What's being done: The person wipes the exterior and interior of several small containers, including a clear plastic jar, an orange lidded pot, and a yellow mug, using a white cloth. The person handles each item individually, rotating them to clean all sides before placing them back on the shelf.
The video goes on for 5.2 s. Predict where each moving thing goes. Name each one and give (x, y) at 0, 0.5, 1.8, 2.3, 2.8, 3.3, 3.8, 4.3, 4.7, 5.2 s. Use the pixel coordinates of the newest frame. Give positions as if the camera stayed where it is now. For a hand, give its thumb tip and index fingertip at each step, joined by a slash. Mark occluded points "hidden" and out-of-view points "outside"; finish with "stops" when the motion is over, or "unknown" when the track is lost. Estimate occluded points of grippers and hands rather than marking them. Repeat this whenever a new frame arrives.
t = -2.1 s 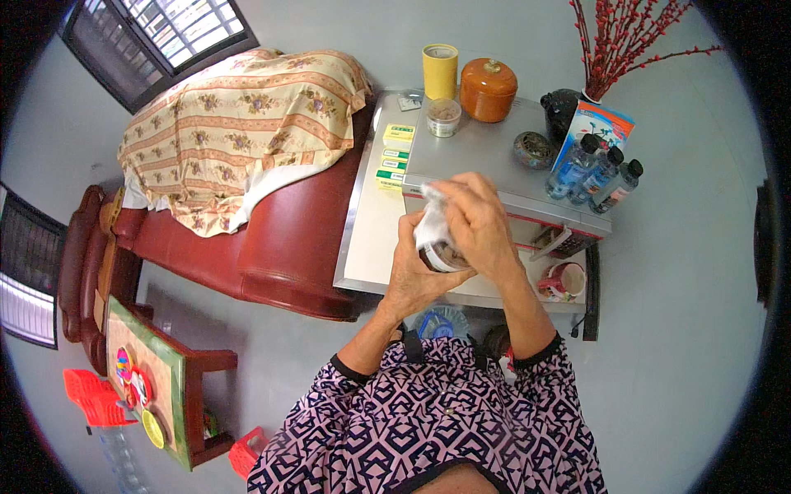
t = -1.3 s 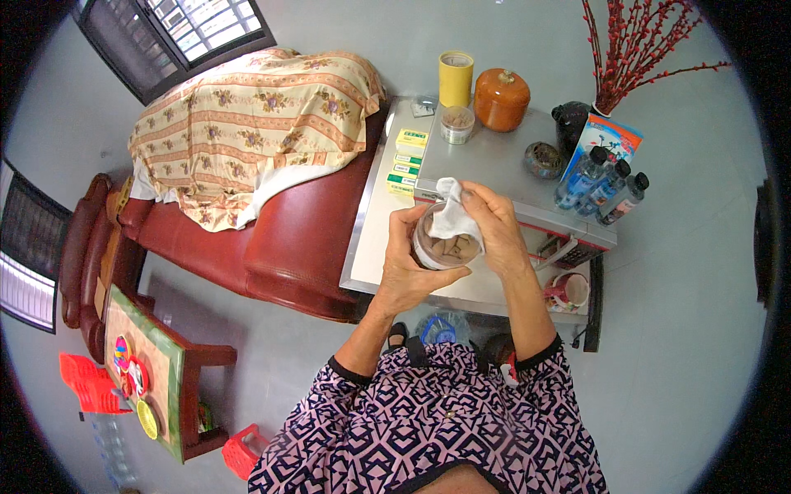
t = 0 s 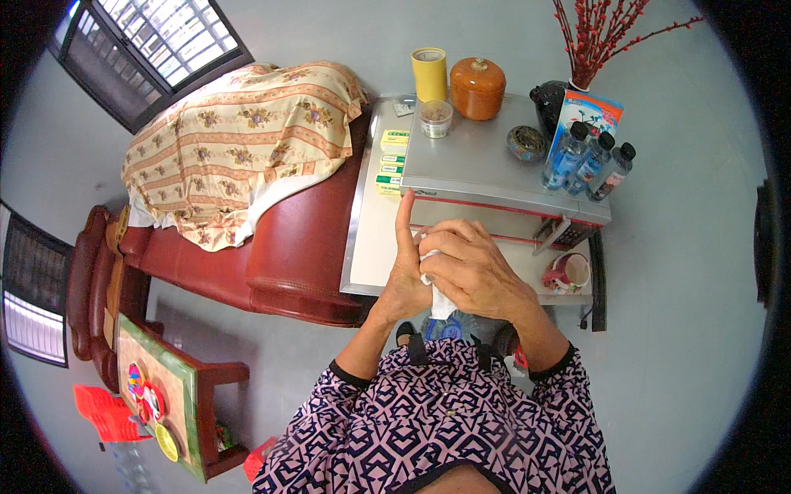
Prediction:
clear plastic jar of brown cones: (426, 247) (445, 261) (404, 212) (413, 218) (420, 227) (424, 239) (453, 270) (429, 237) (447, 244) (422, 207)
white cloth: (438, 290) (448, 239) (417, 209) (424, 256) (441, 198) (440, 231) (443, 229) (453, 274) (476, 234) (443, 237)
left hand: (467, 281)/(404, 192) (455, 272)/(408, 198) (370, 215)/(404, 196) (380, 217)/(417, 207) (389, 221)/(423, 211) (400, 230)/(431, 215) (453, 270)/(430, 227) (413, 226)/(429, 217) (443, 251)/(440, 222) (418, 209)/(426, 205)
right hand: (437, 274)/(431, 270) (459, 215)/(440, 211) (420, 230)/(435, 195) (425, 270)/(420, 258) (454, 213)/(451, 194) (460, 243)/(450, 219) (460, 237)/(453, 241) (464, 256)/(448, 259) (482, 223)/(466, 223) (433, 241)/(429, 227)

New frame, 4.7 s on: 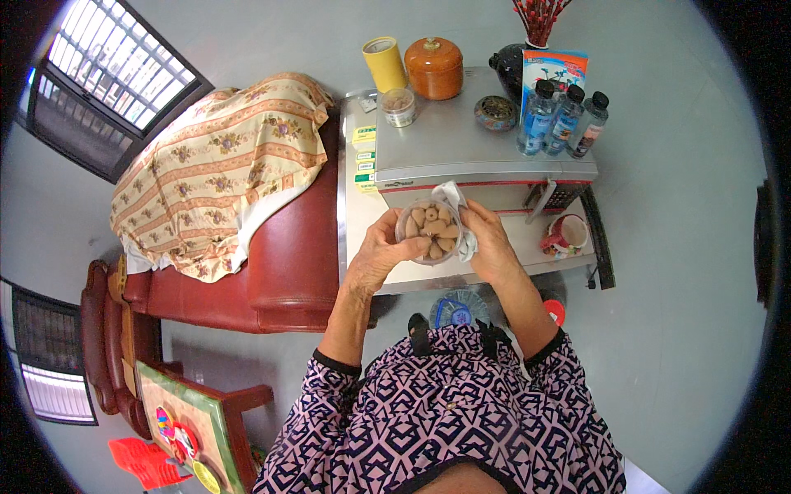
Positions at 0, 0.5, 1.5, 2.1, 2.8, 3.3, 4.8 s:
clear plastic jar of brown cones: (430, 232) (397, 200) (408, 207) (435, 228) (422, 219) (436, 230) (389, 220)
white cloth: (457, 216) (425, 225) (437, 199) (439, 200) (448, 200) (446, 192) (427, 222)
left hand: (425, 240)/(419, 211) (393, 203)/(402, 196) (408, 221)/(418, 209) (427, 239)/(437, 229) (416, 229)/(421, 222) (417, 215)/(418, 199) (361, 217)/(382, 200)
right hand: (462, 204)/(446, 207) (416, 232)/(410, 218) (446, 211)/(444, 181) (450, 192)/(431, 182) (454, 210)/(449, 193) (455, 223)/(444, 188) (431, 195)/(403, 195)

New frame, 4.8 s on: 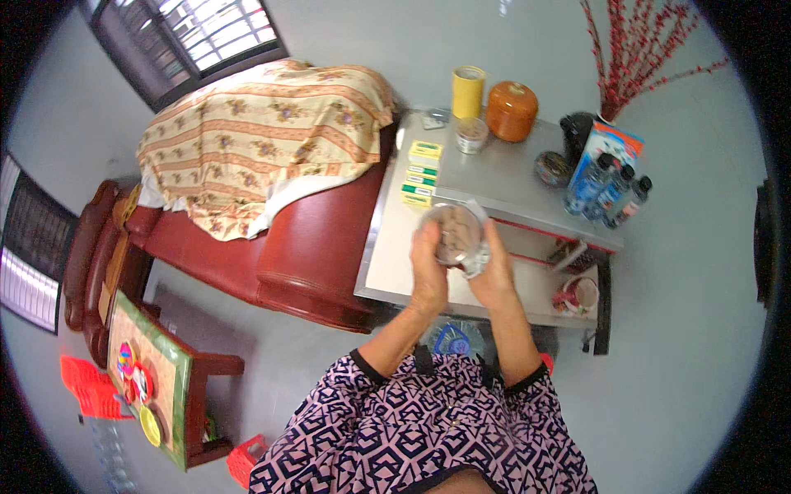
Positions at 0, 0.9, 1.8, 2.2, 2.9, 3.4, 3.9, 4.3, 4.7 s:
clear plastic jar of brown cones: (454, 235) (502, 234) (552, 201) (555, 197) stops
clear plastic jar of brown cones: (471, 135) (471, 135) (471, 135) (471, 135) (469, 133) (491, 215) (491, 236) (492, 254) (497, 246)
white cloth: (478, 247) (512, 242) (514, 312) (515, 306) (498, 308) (531, 201) (451, 233) (488, 217) (493, 264)
left hand: (427, 224)/(445, 214) (500, 244)/(488, 221) (555, 227)/(534, 188) (558, 227)/(531, 185) (483, 151)/(454, 129) (504, 241)/(481, 194) (492, 263)/(480, 230) (501, 277)/(484, 227) (504, 268)/(494, 222)
right hand: (490, 224)/(463, 216) (514, 245)/(497, 248) (526, 304)/(517, 302) (526, 297)/(518, 293) (506, 306)/(505, 295) (540, 220)/(543, 203) (465, 260)/(466, 226) (505, 229)/(503, 212) (502, 268)/(499, 246)

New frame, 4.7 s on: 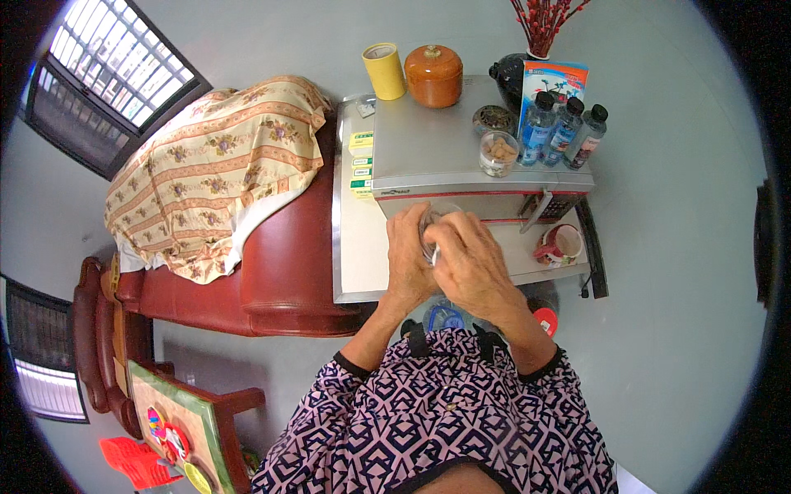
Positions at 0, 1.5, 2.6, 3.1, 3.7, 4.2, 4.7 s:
clear plastic jar of brown cones: (436, 232) (426, 245) (430, 239) (425, 228) (437, 270) (410, 229) (437, 277)
white cloth: (434, 253) (423, 252) (442, 203) (440, 256) (425, 226) (406, 254) (427, 245)
left hand: (454, 249)/(427, 207) (453, 255)/(424, 211) (446, 269)/(415, 207) (401, 239)/(424, 212) (424, 273)/(428, 230) (380, 234)/(406, 215) (441, 287)/(422, 225)
right hand: (446, 253)/(434, 234) (431, 257)/(415, 230) (452, 193)/(436, 190) (437, 254)/(450, 233) (431, 219)/(414, 221) (419, 276)/(419, 248) (447, 233)/(429, 231)

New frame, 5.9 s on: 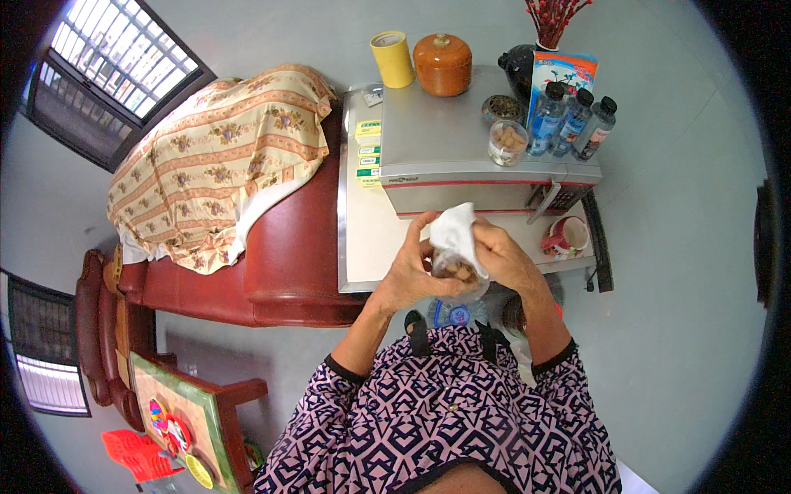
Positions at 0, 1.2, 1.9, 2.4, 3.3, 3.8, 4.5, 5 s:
clear plastic jar of brown cones: (457, 272) (443, 233) (437, 225) (402, 214) (447, 256) (472, 280) (429, 216) (463, 238)
white cloth: (456, 235) (472, 229) (458, 255) (438, 264) (478, 230) (472, 247) (463, 271) (490, 218)
left hand: (464, 288)/(439, 213) (464, 252)/(425, 200) (455, 248)/(411, 201) (425, 221)/(373, 198) (465, 288)/(447, 218) (482, 319)/(488, 247) (457, 235)/(417, 192) (438, 219)/(443, 201)
right hand: (467, 245)/(451, 235) (483, 218)/(457, 209) (454, 226)/(438, 218) (444, 256)/(429, 255) (478, 229)/(459, 221) (476, 272)/(464, 246) (480, 249)/(458, 245) (476, 223)/(462, 215)

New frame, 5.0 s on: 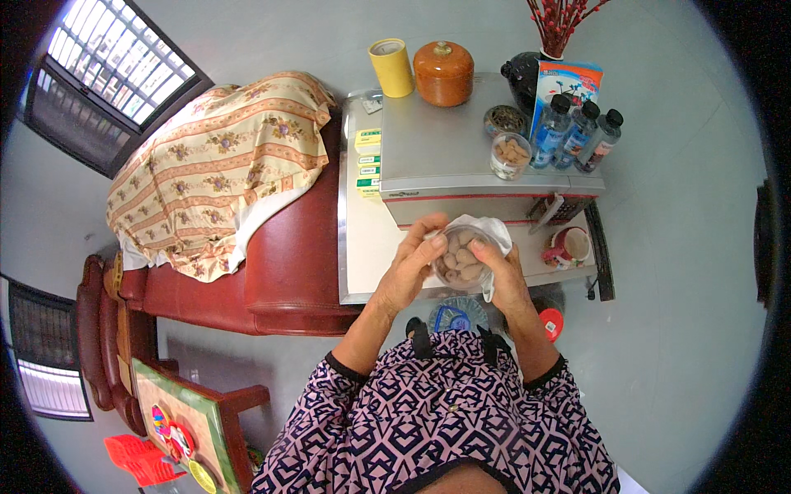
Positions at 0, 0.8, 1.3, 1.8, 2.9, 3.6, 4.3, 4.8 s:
clear plastic jar of brown cones: (465, 257) (438, 239) (429, 234) (418, 222) (441, 226) (491, 151) (513, 140) (515, 138)
white cloth: (492, 237) (427, 247) (473, 229) (444, 253) (472, 250) (499, 254) (508, 263) (505, 269)
left hand: (439, 239)/(444, 218) (402, 231)/(435, 226) (403, 229)/(429, 216) (408, 222)/(414, 209) (434, 226)/(430, 208) (510, 176)/(480, 138) (530, 165)/(495, 125) (473, 106)/(417, 84)
right hand: (478, 242)/(463, 232) (432, 283)/(427, 262) (472, 232)/(470, 215) (430, 277)/(433, 255) (451, 261)/(464, 238) (498, 260)/(489, 255) (507, 267)/(501, 262) (504, 269)/(497, 269)

